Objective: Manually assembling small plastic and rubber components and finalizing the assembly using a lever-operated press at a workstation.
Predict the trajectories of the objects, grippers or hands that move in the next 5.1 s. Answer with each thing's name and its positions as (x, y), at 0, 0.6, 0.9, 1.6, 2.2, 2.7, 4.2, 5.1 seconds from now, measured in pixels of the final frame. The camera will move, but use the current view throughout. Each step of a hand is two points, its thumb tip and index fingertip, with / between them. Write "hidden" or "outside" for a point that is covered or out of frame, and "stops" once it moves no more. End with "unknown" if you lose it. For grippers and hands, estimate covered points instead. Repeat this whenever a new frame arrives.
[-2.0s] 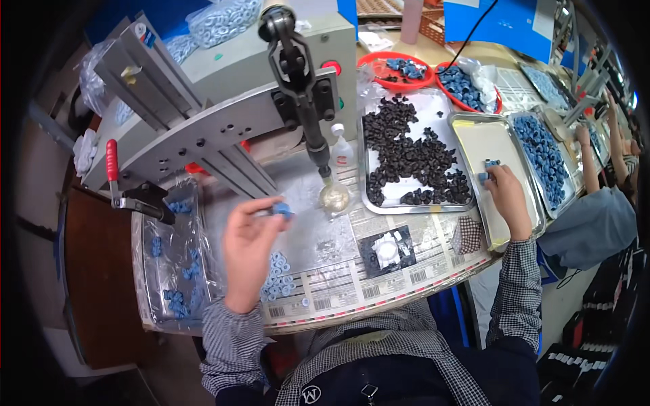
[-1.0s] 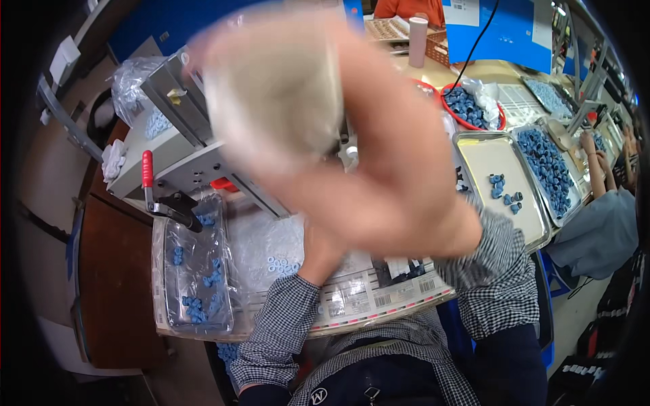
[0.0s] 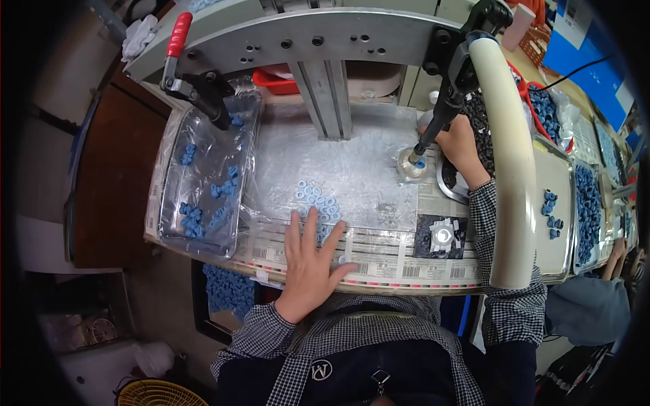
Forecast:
small white glue bottle: (428, 117) (489, 229) (471, 249) (466, 238) (436, 114) (430, 116) stops
pile of light blue rings: (319, 208) (327, 203) (332, 197) (333, 192) (324, 210) (324, 215) (337, 188) (337, 188)
left hand: (352, 265)/(339, 226) (340, 227)/(326, 186) (351, 222)/(333, 176) (355, 216)/(342, 176) (308, 241)/(297, 220) (317, 251)/(312, 226) (336, 246)/(341, 236) (334, 264)/(329, 260)
right hand: (426, 130)/(431, 121) (476, 244)/(485, 218) (464, 262)/(474, 240) (466, 253)/(476, 228) (443, 128)/(448, 117) (351, 257)/(348, 231) (349, 249)/(349, 235) (353, 254)/(357, 246)

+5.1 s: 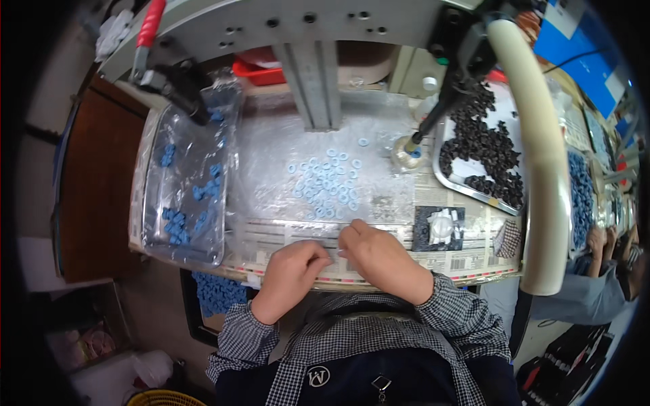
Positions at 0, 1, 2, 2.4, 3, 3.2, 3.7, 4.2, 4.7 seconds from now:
light blue ring: hidden (351, 217) (384, 220) (396, 226) (394, 238) (391, 240) (428, 234) (439, 233) (448, 227)
small black rubber part: hidden hidden hidden (405, 232) (399, 238) (396, 240) (433, 234) (443, 232) (452, 228)
small blue plastic housing: hidden hidden hidden hidden hidden hidden hidden (191, 180) (321, 226)
left hand: (329, 263)/(323, 259) (339, 217)/(350, 204) (379, 221)/(385, 211) (390, 228)/(397, 215) (385, 239)/(389, 233) (381, 242)/(385, 236) (230, 190)/(237, 181) (196, 183)/(187, 172) (315, 228)/(320, 206)
right hand: (348, 251)/(352, 242) (483, 148)/(475, 140) (488, 179)/(484, 161) (409, 245)/(409, 225) (398, 246)/(398, 226) (397, 249)/(394, 225) (430, 245)/(431, 226) (439, 243)/(442, 226) (452, 236)/(456, 222)

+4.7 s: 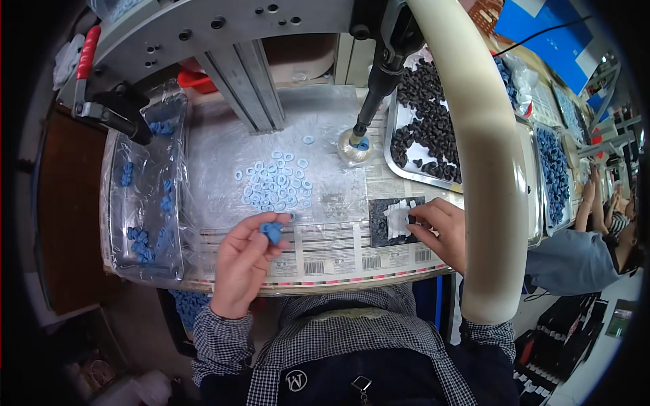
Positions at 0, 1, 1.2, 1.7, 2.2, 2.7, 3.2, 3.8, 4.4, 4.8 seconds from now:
press lever with white tube handle: (487, 142) (487, 142) (487, 142) (487, 142) (487, 142) (487, 142) (487, 142) (487, 142) (428, 93) (445, 134)
blue and black assembled piece: (362, 144) (362, 144) (362, 144) (362, 144) (353, 138) (346, 132) (521, 186) (521, 189) stops
light blue ring: (407, 219) (356, 236) (354, 236) (354, 240) hidden hidden hidden hidden hidden hidden
small black rubber part: (412, 219) (361, 235) (359, 236) (358, 241) (422, 126) hidden (336, 152) (352, 141) hidden hidden
small blue plastic housing: (271, 232) (349, 237) (348, 238) (349, 241) (417, 129) hidden (345, 151) (361, 142) stops
left hand: (265, 235)/(269, 212) (349, 247)/(341, 218) (349, 248)/(342, 217) (348, 248)/(347, 219) (406, 188)/(430, 164) unknown
right hand: (413, 228)/(415, 213) (364, 248)/(363, 225) (362, 250)/(360, 227) (358, 253)/(361, 232) (429, 169)/(430, 158) (340, 145)/(343, 128) (513, 184)/(520, 173) outside (411, 331)/(430, 217) (425, 146)/(423, 139)

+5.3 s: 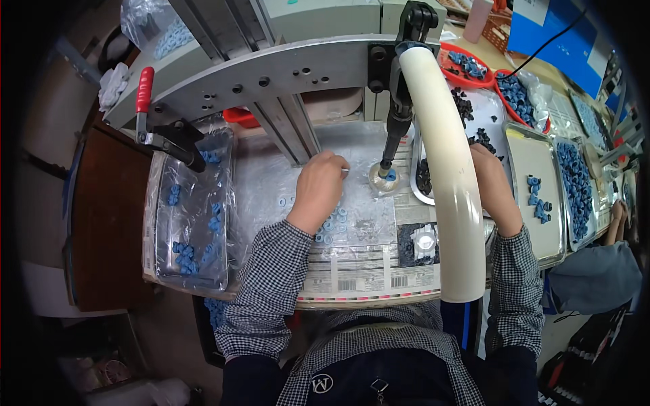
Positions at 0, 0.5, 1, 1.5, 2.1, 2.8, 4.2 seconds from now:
light blue ring: (344, 170) (379, 222) (392, 238) (391, 241) (418, 231) (434, 230) (392, 251)
small black rubber part: hidden (419, 229) (398, 238) (395, 240) (420, 232) (436, 230) (397, 250)
small blue plastic housing: hidden hidden hidden hidden hidden (247, 218) (385, 252)
left hand: (341, 171)/(342, 166) (370, 225)/(378, 216) (383, 240)/(391, 231) (385, 240)/(389, 238) (206, 173)/(209, 169) (244, 225)/(244, 201) (385, 263)/(382, 239)
right hand: (461, 167)/(456, 157) (420, 240)/(417, 223) (407, 244)/(403, 230) (400, 250)/(394, 231) (420, 243)/(418, 225) (434, 240)/(435, 224) (399, 261)/(397, 241)

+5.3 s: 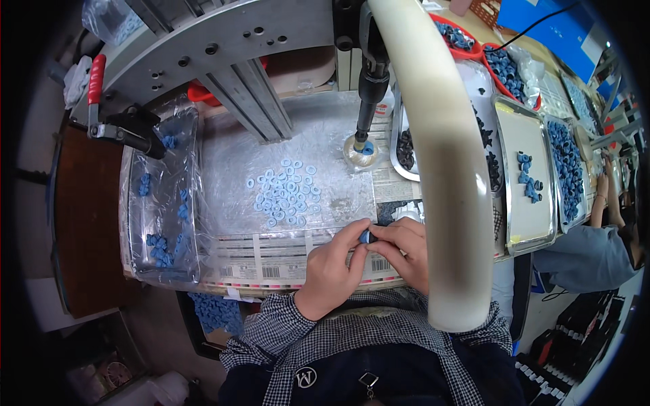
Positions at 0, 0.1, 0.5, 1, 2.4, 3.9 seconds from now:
press lever with white tube handle: (450, 152) (450, 152) (450, 152) (524, 75) hidden (470, 125)
small black rubber part: (372, 236) (373, 238) (376, 235) hidden (359, 146) hidden
small blue plastic housing: (364, 236) (364, 238) (370, 237) hidden (367, 147) (368, 150)
left hand: (364, 245)/(360, 219) (366, 246)/(361, 220) (364, 241)/(365, 219) (500, 159)/(559, 148) (362, 154)/(362, 136) (288, 173)/(287, 164)
right hand: (375, 246)/(375, 226) (375, 248)/(375, 226) (376, 245)/(378, 219) (394, 152)/(392, 136) outside (439, 149)/(439, 150)

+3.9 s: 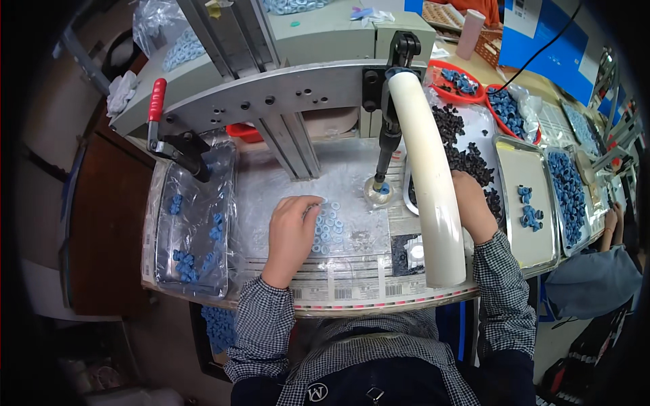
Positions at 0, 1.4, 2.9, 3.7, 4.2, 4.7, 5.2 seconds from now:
light blue ring: hidden (382, 241) (385, 256) (402, 252) (424, 246) (416, 253) (382, 265)
small black rubber part: hidden (392, 249) (389, 255) (407, 252) (429, 246) (421, 252) (386, 264)
small blue plastic housing: hidden hidden (197, 171) (241, 222) (331, 257) (369, 263) (377, 266)
left hand: (314, 207)/(314, 199) (377, 247)/(383, 235) (189, 183)/(189, 171) (246, 233)/(237, 209) (328, 262)/(331, 243) (368, 272)/(366, 250) (377, 275)/(376, 250)
right hand: (446, 188)/(446, 189) (394, 258)/(393, 242) (391, 265)/(388, 249) (407, 262)/(405, 246) (430, 255)/(430, 239) (423, 262)/(421, 248) (391, 274)/(385, 255)

